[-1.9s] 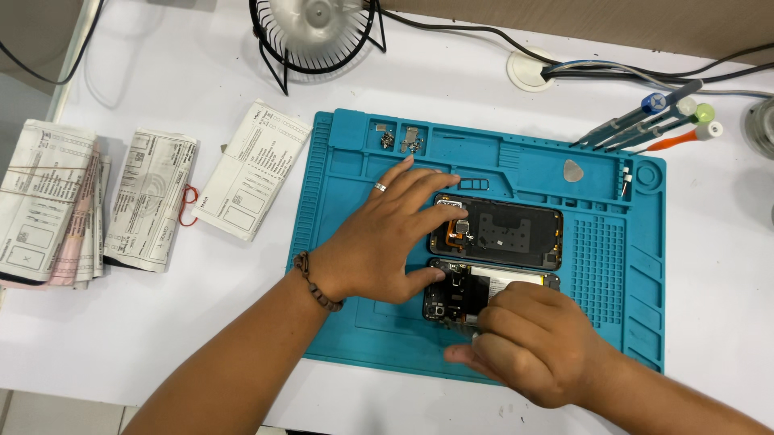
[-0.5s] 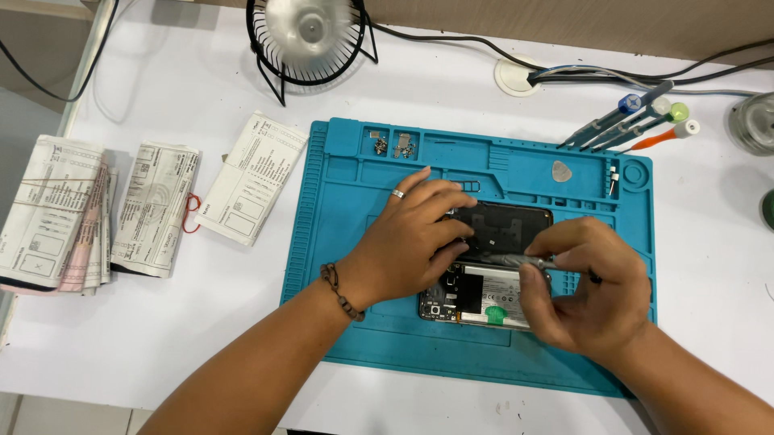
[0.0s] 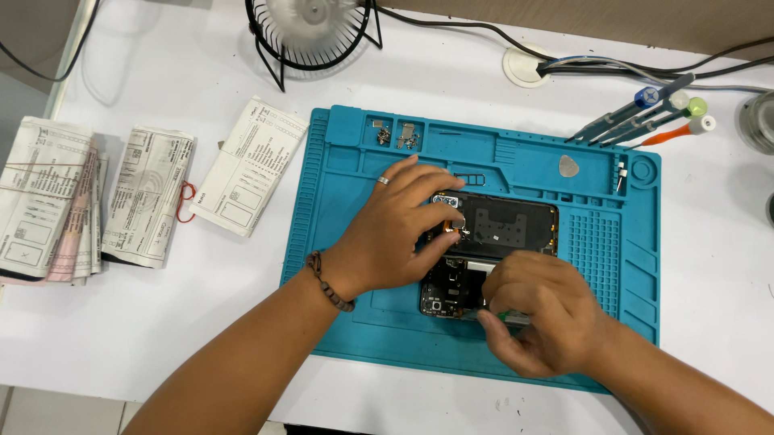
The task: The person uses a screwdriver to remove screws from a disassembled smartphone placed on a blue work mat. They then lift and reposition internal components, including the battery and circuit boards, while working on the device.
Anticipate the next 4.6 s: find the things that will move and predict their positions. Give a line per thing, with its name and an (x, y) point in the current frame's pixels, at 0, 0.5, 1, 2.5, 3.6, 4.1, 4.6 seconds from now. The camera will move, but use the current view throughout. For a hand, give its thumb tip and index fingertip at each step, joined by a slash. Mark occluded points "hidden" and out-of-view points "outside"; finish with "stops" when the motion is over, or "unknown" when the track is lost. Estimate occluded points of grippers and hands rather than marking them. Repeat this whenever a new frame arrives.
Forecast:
silver precision screwdriver with black cap: (505, 317) (479, 315) (469, 327) (486, 325) (496, 336) (495, 328) (502, 324)
left hand: (458, 235)/(457, 227) (449, 265)/(462, 213) (452, 263)/(461, 216) (445, 268)/(464, 212) stops
right hand: (480, 312)/(494, 308) (475, 321)/(495, 325) (483, 340)/(467, 324) (479, 324)/(503, 337) (493, 359)/(523, 355) (495, 330)/(521, 345) (474, 324)/(527, 335)

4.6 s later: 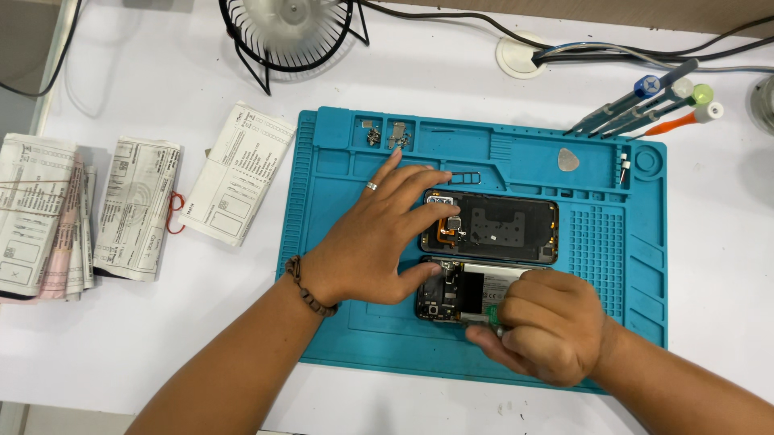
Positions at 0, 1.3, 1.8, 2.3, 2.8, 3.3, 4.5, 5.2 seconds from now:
silver precision screwdriver with black cap: (497, 331) (490, 333) (493, 331) (494, 327) (540, 276) (575, 260) (461, 318) (447, 331)
left hand: (440, 273)/(457, 213) (440, 273)/(457, 213) (442, 273)/(458, 213) (441, 272)/(459, 214) (458, 282)/(474, 260) (464, 236)/(477, 225) (436, 286)/(459, 209) (435, 286)/(461, 211)
right hand: (469, 331)/(523, 342) (478, 335)/(524, 355) (479, 333)/(521, 348) (481, 329)/(510, 339) (538, 275)/(586, 275) (573, 256)/(633, 258) (454, 325)/(474, 315) (433, 338)/(459, 339)

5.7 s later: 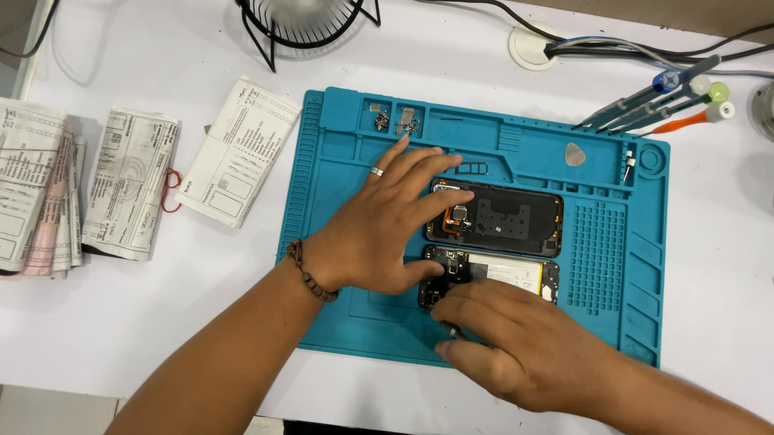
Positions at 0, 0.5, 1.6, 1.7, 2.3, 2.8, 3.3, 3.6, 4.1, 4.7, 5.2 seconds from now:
silver precision screwdriver with black cap: (455, 331) (463, 324) (469, 325) (472, 325) (471, 328) (470, 329) (467, 328) (464, 322) (475, 317) (467, 321) (466, 319)
right hand: (450, 350)/(443, 332) (446, 329)/(480, 341) (451, 359)/(497, 345) (449, 342)/(498, 340) (445, 351)/(493, 346) (456, 351)/(488, 347) (464, 334)/(488, 346) (467, 331)/(482, 337) (475, 325)/(494, 330) (445, 327)/(483, 334) (442, 329)/(486, 330)

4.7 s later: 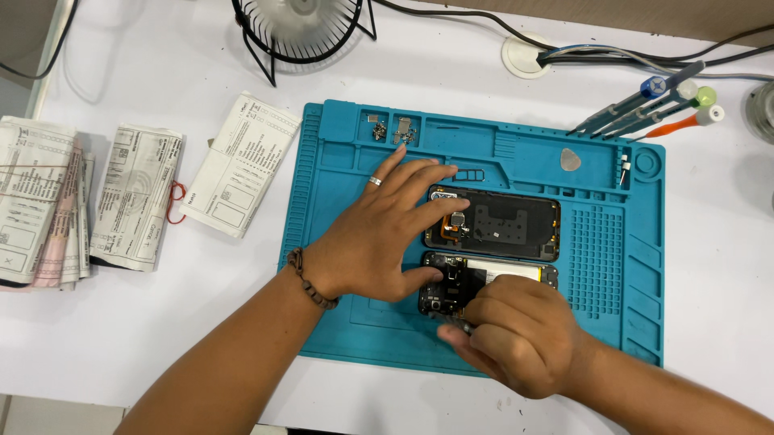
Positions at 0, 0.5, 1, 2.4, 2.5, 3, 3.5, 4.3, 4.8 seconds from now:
silver precision screwdriver with black cap: (463, 325) (463, 323) (463, 320) (529, 243) (529, 242) (526, 234) (524, 241) (546, 222) (550, 208)
black motherboard cover plate with graphite flap: (451, 284) (451, 284) (451, 284) (451, 284) (451, 284) (451, 284) (457, 288) (448, 283) (434, 180)
left hand: (442, 280)/(467, 207) (442, 281)/(467, 206) (446, 282)/(467, 206) (463, 235)/(471, 231) (462, 234)/(468, 229) (457, 285)/(478, 253) (473, 278)/(475, 273) (454, 263)/(455, 264) (428, 195)/(444, 180)
right hand: (442, 331)/(480, 337) (440, 333)/(482, 333) (448, 327)/(477, 325) (518, 241)/(545, 225) (517, 240)/(544, 224) (511, 235)/(537, 220) (511, 239)/(536, 225) (535, 216)/(563, 202) (546, 198)/(576, 178)

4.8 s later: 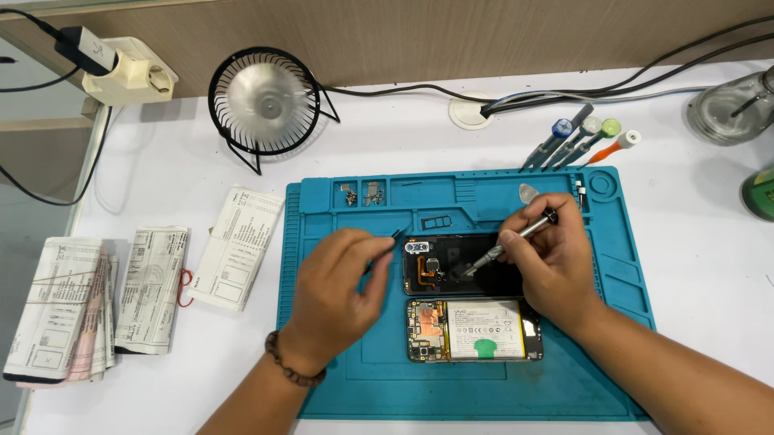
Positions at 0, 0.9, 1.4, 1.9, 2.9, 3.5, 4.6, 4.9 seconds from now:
silver precision screwdriver with black cap: (510, 243) (530, 221) (493, 243) (477, 240) (469, 235) (466, 233) stops
black motherboard cover plate with graphite flap: (398, 236) (427, 253) (414, 239) (407, 230) (412, 236) (417, 240) stops
left hand: (388, 251)/(396, 237) (418, 285)/(422, 236) (401, 267)/(399, 225) (395, 256)/(389, 218) (403, 262)/(396, 223) (407, 267)/(402, 227) stops
right hand: (505, 234)/(528, 213) (542, 209)/(561, 190) (481, 243)/(473, 223) (469, 238)/(465, 230) (468, 236)/(469, 232) (467, 237)/(468, 229) stops

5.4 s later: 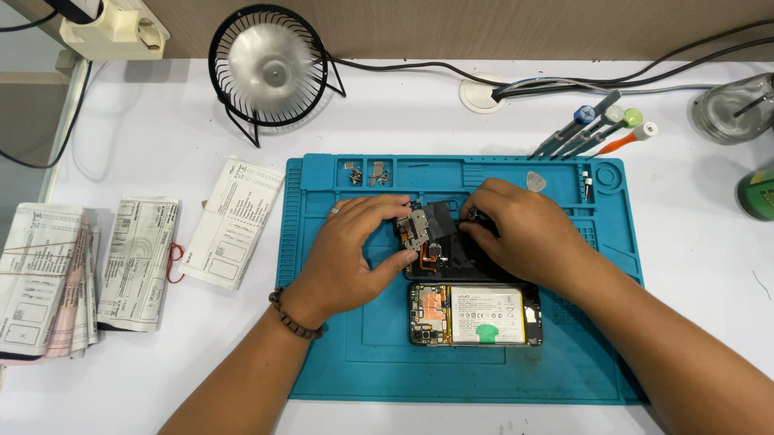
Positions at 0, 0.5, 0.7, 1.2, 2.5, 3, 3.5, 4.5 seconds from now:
silver precision screwdriver with black cap: (473, 215) (477, 226) (475, 230) (473, 227) (466, 223) (465, 222) (466, 221) (473, 218)

